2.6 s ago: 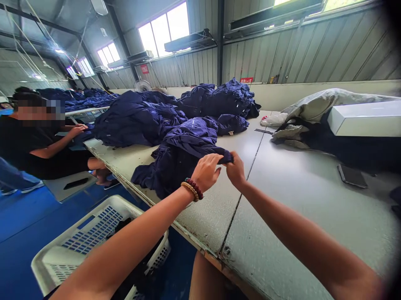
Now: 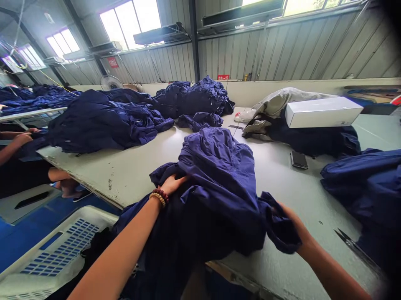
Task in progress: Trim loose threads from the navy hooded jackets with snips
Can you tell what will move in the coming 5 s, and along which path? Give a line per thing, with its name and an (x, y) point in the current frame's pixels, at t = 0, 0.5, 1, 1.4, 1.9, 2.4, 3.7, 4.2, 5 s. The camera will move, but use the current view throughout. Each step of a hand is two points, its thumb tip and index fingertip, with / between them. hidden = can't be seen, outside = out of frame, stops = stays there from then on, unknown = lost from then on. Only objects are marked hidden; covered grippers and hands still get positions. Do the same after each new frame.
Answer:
bundle of navy jackets: (204, 192) (198, 192) (189, 189) (178, 191) (175, 176) (173, 164) (165, 171) (166, 168) (168, 141)
navy hooded jacket: (222, 192) (227, 189) (236, 189) (270, 223) hidden hidden (246, 204) (246, 206) (240, 193)
right hand: (272, 207)/(264, 207) (266, 230)/(279, 198) (250, 199)/(242, 199) (316, 226)/(302, 221) unknown

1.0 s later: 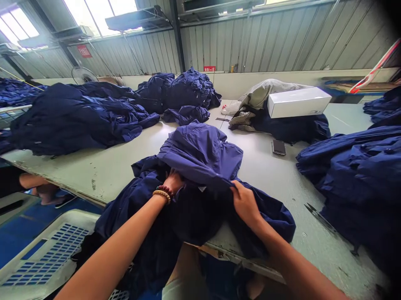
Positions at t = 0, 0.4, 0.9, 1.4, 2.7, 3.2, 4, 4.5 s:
bundle of navy jackets: (175, 183) (164, 186) (161, 172) (158, 161) (150, 168) (151, 165) (152, 137) (146, 140)
navy hooded jacket: (219, 179) (248, 205) hidden hidden (231, 192) (231, 194) (225, 183) (226, 187)
left hand: (190, 179)/(187, 170) (194, 177)/(187, 164) (190, 177)/(186, 165) (173, 161)/(167, 153) (220, 175)/(216, 170) (190, 172)/(185, 163) (177, 141)/(169, 138) (217, 195)/(219, 174)
right hand: (231, 187)/(225, 187) (282, 202)/(274, 200) unknown

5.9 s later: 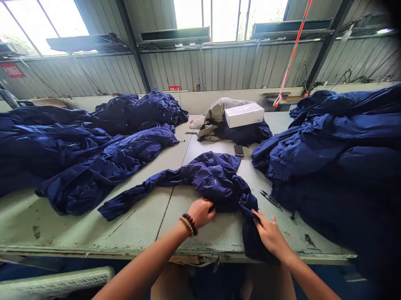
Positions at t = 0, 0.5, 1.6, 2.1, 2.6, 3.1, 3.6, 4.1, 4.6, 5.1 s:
navy hooded jacket: (213, 182) (198, 192) (213, 206) (213, 214) (219, 213) (224, 212) (229, 209) (205, 183) (199, 178) (199, 178)
left hand: (214, 209)/(211, 212) (264, 270)/(272, 245) (224, 193)/(215, 194) (230, 183)/(216, 191) (176, 175)/(169, 178) (208, 185)/(209, 186) (165, 162)/(166, 165) (162, 134)/(159, 141) (203, 208)/(203, 192) (181, 210)/(175, 198)
right hand: (254, 219)/(248, 211) (185, 192)/(184, 179) (271, 187)/(293, 180) (239, 216)/(241, 206) (289, 203)/(287, 194) (261, 247)/(276, 235) (316, 201)/(311, 189) (243, 144)/(240, 141) (261, 182)/(265, 175) (269, 201)/(264, 196)

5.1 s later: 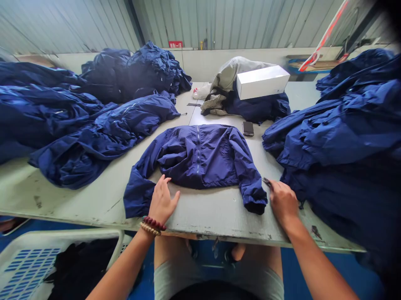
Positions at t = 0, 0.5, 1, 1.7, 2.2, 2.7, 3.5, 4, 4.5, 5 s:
navy hooded jacket: (198, 158) (198, 160) (203, 160) (206, 171) (203, 173) (207, 178) (205, 174) (201, 178) stops
black thread snips: (268, 183) (240, 182) (252, 173) (261, 183) (269, 189) (284, 193) (270, 178) (280, 180) (265, 203) hidden
left hand: (177, 191)/(171, 178) (172, 182)/(177, 172) (171, 177)/(174, 174) (167, 205)/(163, 205) (151, 204)/(149, 215) (148, 221)/(154, 213) (155, 191)/(152, 197) (144, 187)/(145, 193) (150, 196)/(150, 194) (151, 193)/(144, 203)
right hand: (273, 187)/(269, 181) (227, 186)/(236, 178) (244, 178)/(251, 174) (253, 179)/(261, 183) (255, 191)/(267, 190) (271, 198)/(278, 194) (254, 182)/(272, 183) (269, 177)/(276, 184) (251, 206)/(258, 204) (259, 183)/(271, 189)

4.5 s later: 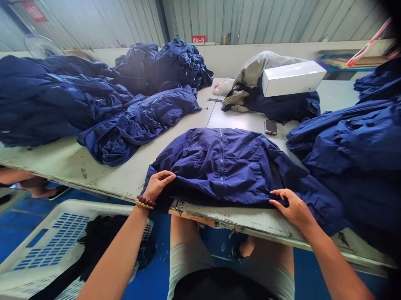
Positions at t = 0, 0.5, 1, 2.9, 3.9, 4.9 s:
navy hooded jacket: (222, 167) (222, 165) (223, 162) (213, 174) (215, 173) (218, 174)
black thread snips: (285, 198) hidden hidden (266, 162) (260, 168) (270, 163)
left hand: (176, 177)/(174, 176) (177, 174)/(169, 183) (180, 170)/(175, 179) (242, 164)/(241, 161) (241, 162)/(239, 160) (242, 164)/(247, 158)
right hand: (270, 200)/(278, 199) (281, 178)/(293, 185) (271, 172)/(282, 180) (261, 155)/(265, 160) (247, 165)/(258, 165) (259, 158)/(266, 163)

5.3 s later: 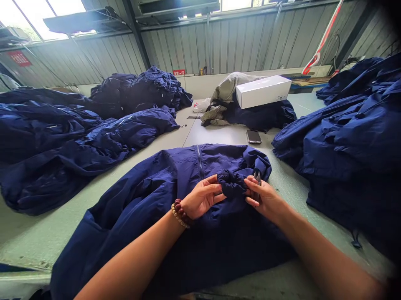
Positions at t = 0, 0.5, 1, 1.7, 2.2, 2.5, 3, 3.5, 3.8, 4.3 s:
navy hooded jacket: (191, 212) (190, 215) (193, 213) (191, 232) (200, 219) (212, 224) (206, 221) (203, 216) (207, 215) (207, 214)
black thread snips: (258, 183) (250, 188) (241, 198) (224, 215) (235, 197) (241, 186) (238, 183) (235, 180) (242, 176) (238, 183)
left hand: (226, 187)/(227, 180) (216, 192)/(220, 190) (215, 193)/(223, 191) outside/(86, 295) unknown
right hand: (243, 181)/(253, 184) (243, 192)/(249, 189) (239, 196)/(242, 191) (206, 220)/(221, 215) (201, 202)/(216, 203) (228, 180)/(234, 190) (228, 177)/(229, 177) (225, 181)/(226, 178) (228, 177)/(230, 172) (233, 182)/(231, 181)

